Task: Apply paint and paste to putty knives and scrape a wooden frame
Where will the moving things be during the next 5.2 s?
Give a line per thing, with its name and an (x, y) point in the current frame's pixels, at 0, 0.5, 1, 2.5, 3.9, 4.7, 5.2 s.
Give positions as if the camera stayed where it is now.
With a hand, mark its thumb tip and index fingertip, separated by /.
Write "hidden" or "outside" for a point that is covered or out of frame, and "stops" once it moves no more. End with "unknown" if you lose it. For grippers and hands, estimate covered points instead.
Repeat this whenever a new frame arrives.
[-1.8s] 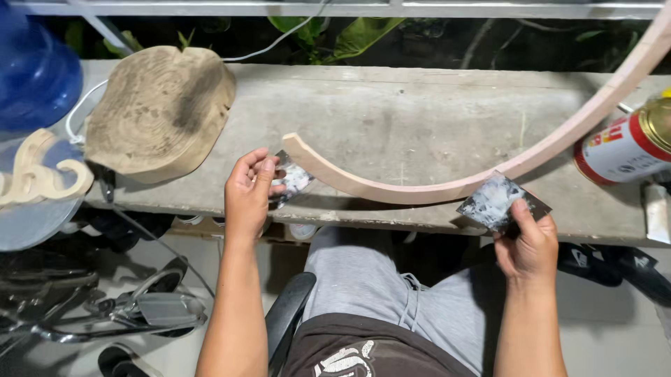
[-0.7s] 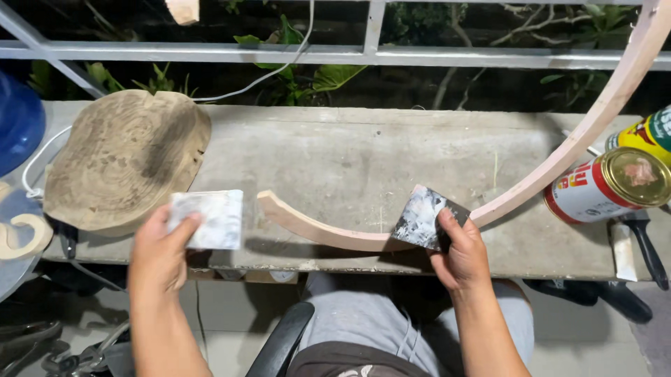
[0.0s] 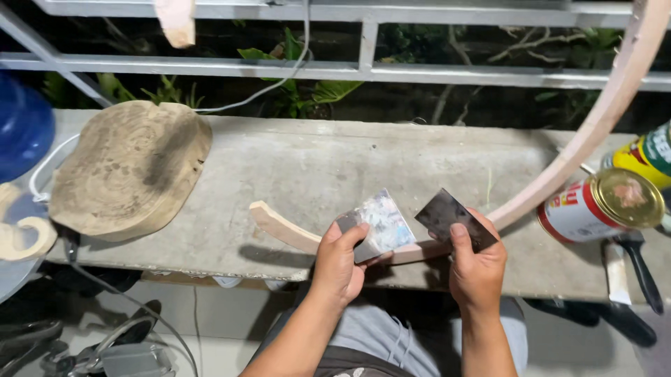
paint-stained metal putty scraper: (454, 222) (461, 202) (415, 198) (442, 164) (424, 174) (426, 159) (476, 136)
paint-stained metal putty scraper: (375, 225) (388, 210) (350, 211) (413, 189) (390, 154) (389, 161) (391, 170)
left hand: (366, 225)/(362, 215) (377, 203)/(377, 195) (340, 209)/(333, 204) (408, 176)/(400, 164) (381, 149)/(383, 142) (383, 153)/(385, 147) (386, 162)/(389, 156)
right hand: (456, 225)/(461, 211) (462, 205)/(465, 187) (415, 207)/(419, 183) (454, 128)/(439, 139) (427, 173)/(406, 162) (430, 163)/(409, 151) (474, 142)/(474, 122)

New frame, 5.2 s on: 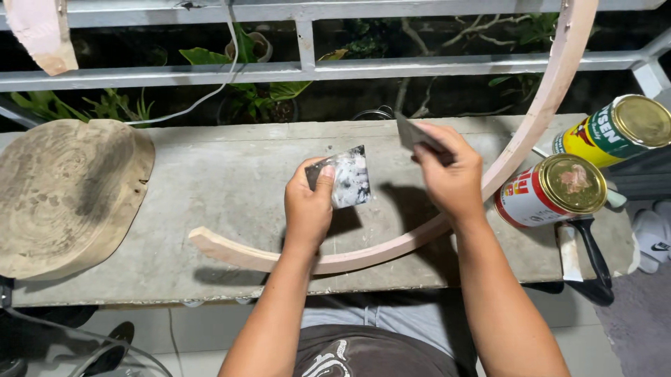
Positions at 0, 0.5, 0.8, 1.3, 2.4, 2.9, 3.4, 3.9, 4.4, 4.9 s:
paint-stained metal putty scraper: (419, 137) (425, 165) (394, 177) (396, 189) (426, 166) (424, 171) (410, 181) (407, 217) (451, 221) (544, 177)
paint-stained metal putty scraper: (340, 178) (354, 194) (364, 210) (347, 218) (321, 184) (331, 184) (339, 184) (330, 176) (337, 214) (336, 215)
left hand: (332, 171)/(335, 163) (341, 179)/(341, 171) (359, 186)/(356, 184) (347, 194)/(345, 192) (312, 157)/(315, 148) (322, 154)/(322, 151) (327, 152)/(331, 144) (318, 151)/(318, 141) (330, 196)/(321, 180) outside
right hand: (418, 144)/(417, 123) (428, 143)/(426, 146) (392, 146)/(394, 144) (379, 172)/(387, 156) (430, 164)/(432, 151) (428, 161)/(435, 150) (411, 168)/(411, 157) (406, 207)/(403, 193) (460, 204)/(457, 194) (564, 167)/(556, 148)

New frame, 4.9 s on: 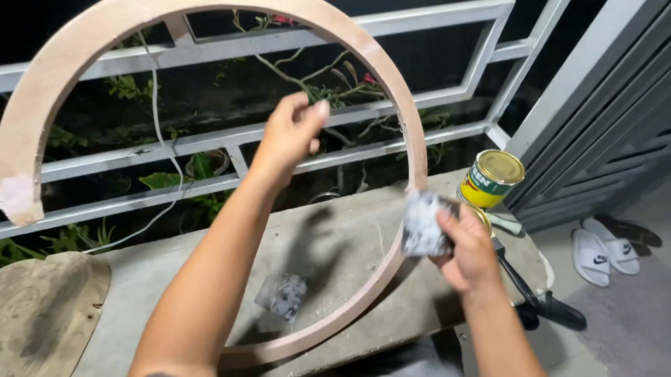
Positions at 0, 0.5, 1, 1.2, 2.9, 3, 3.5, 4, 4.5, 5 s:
paint-stained metal putty scraper: (430, 224) (438, 103) (412, 67) (403, 67) (379, 70) (372, 71) (367, 60) (359, 62) (390, 74) (375, 66)
left hand: (330, 115)/(318, 106) (328, 33)/(338, 52) (337, 26)/(340, 41) (335, 23)/(340, 41) (340, 27)/(348, 40) (336, 20)/(347, 39) stops
right hand: (437, 214)/(432, 201) (438, 96)/(447, 79) (412, 62)/(415, 46) (404, 62)/(405, 45) (381, 79)/(376, 66) (380, 83)/(368, 61) (370, 82)/(364, 54) (365, 88)/(357, 56) (386, 74)/(379, 53) (380, 76)/(370, 49)

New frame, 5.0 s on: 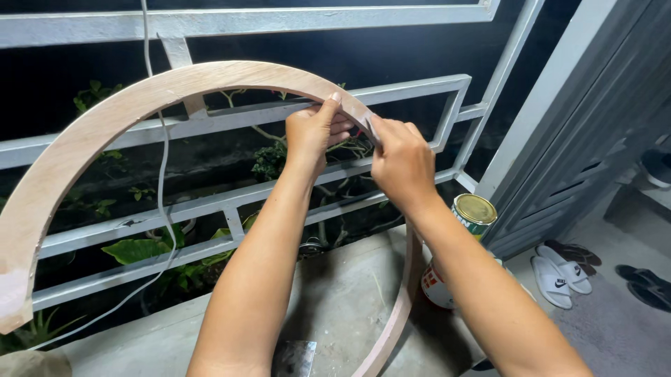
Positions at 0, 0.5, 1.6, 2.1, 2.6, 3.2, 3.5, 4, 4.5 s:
paint-stained metal putty scraper: (374, 134) (361, 143) (389, 149) (356, 141) (367, 301) (300, 334) (229, 364) (234, 366) (280, 356)
paint-stained metal putty scraper: (295, 358) (295, 358) (295, 358) (295, 358) (295, 358) (295, 358) (295, 358) (309, 357) (288, 333)
left hand: (339, 94)/(341, 108) (339, 93)/(340, 109) (339, 98)/(339, 112) (327, 90)/(332, 112) (311, 237)/(311, 235) (291, 364)/(296, 357) (208, 373)/(217, 370) (244, 365)/(220, 361) (301, 339)/(302, 337)
right hand: (379, 142)/(369, 120) (368, 161)/(355, 134) (388, 154)/(370, 135) (365, 140)/(349, 127) (370, 291)/(369, 283) (310, 337)/(306, 325) (294, 361)/(284, 332) (314, 346)/(303, 327) (329, 354)/(297, 335)

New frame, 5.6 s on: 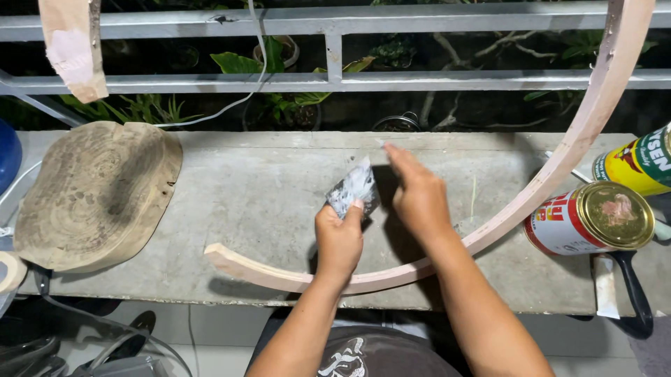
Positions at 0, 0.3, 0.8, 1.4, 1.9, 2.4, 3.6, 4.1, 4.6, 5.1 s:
paint-stained metal putty scraper: (353, 192) (337, 190) (342, 196) (337, 200) (352, 196) (360, 204) (340, 192) (353, 199) (361, 207) (337, 208)
paint-stained metal putty scraper: (386, 157) (360, 181) (372, 180) (367, 185) (392, 141) (384, 171) (426, 187) (384, 212) (428, 164) (383, 195)
left hand: (354, 198)/(357, 207) (350, 198)/(353, 203) (350, 201)/(353, 207) (347, 204)/(352, 211) (351, 207)/(353, 217) (361, 212)/(363, 223) (338, 208)/(336, 193) (352, 215)/(347, 203) (353, 215)/(361, 207) (327, 213)/(344, 206)
right hand: (407, 183)/(380, 151) (393, 197)/(368, 163) (395, 212)/(369, 178) (390, 218)/(363, 183) (412, 190)/(390, 153) (409, 198)/(386, 165) (424, 193)/(444, 184) (393, 200)/(404, 205) (426, 173)/(439, 176) (400, 210)/(374, 199)

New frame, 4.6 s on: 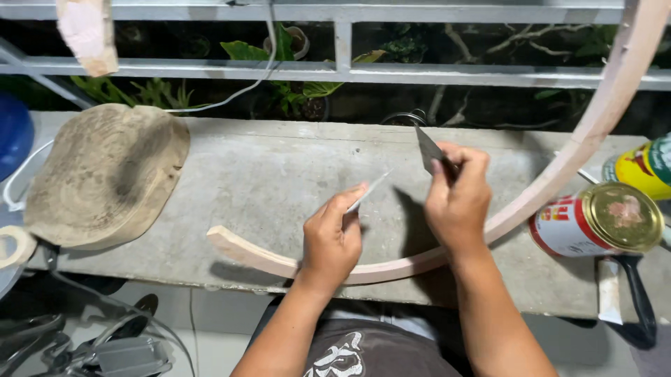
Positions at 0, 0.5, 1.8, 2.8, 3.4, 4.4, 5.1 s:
paint-stained metal putty scraper: (364, 196) (340, 194) (347, 196) (357, 215) (346, 188) (354, 194) (361, 207)
paint-stained metal putty scraper: (434, 156) (386, 184) (430, 175) (373, 192) (404, 195) (436, 202) (435, 180)
left hand: (355, 204)/(364, 196) (329, 199)/(347, 193) (331, 200)/(347, 195) (351, 209)/(360, 205) (332, 198)/(347, 193) (338, 200)/(354, 200) (359, 209)/(363, 206)
right hand: (432, 165)/(444, 168) (403, 200)/(376, 187) (430, 178)/(423, 169) (392, 222)/(377, 192) (417, 214)/(401, 194) (442, 189)/(444, 194) (448, 171)/(449, 186)

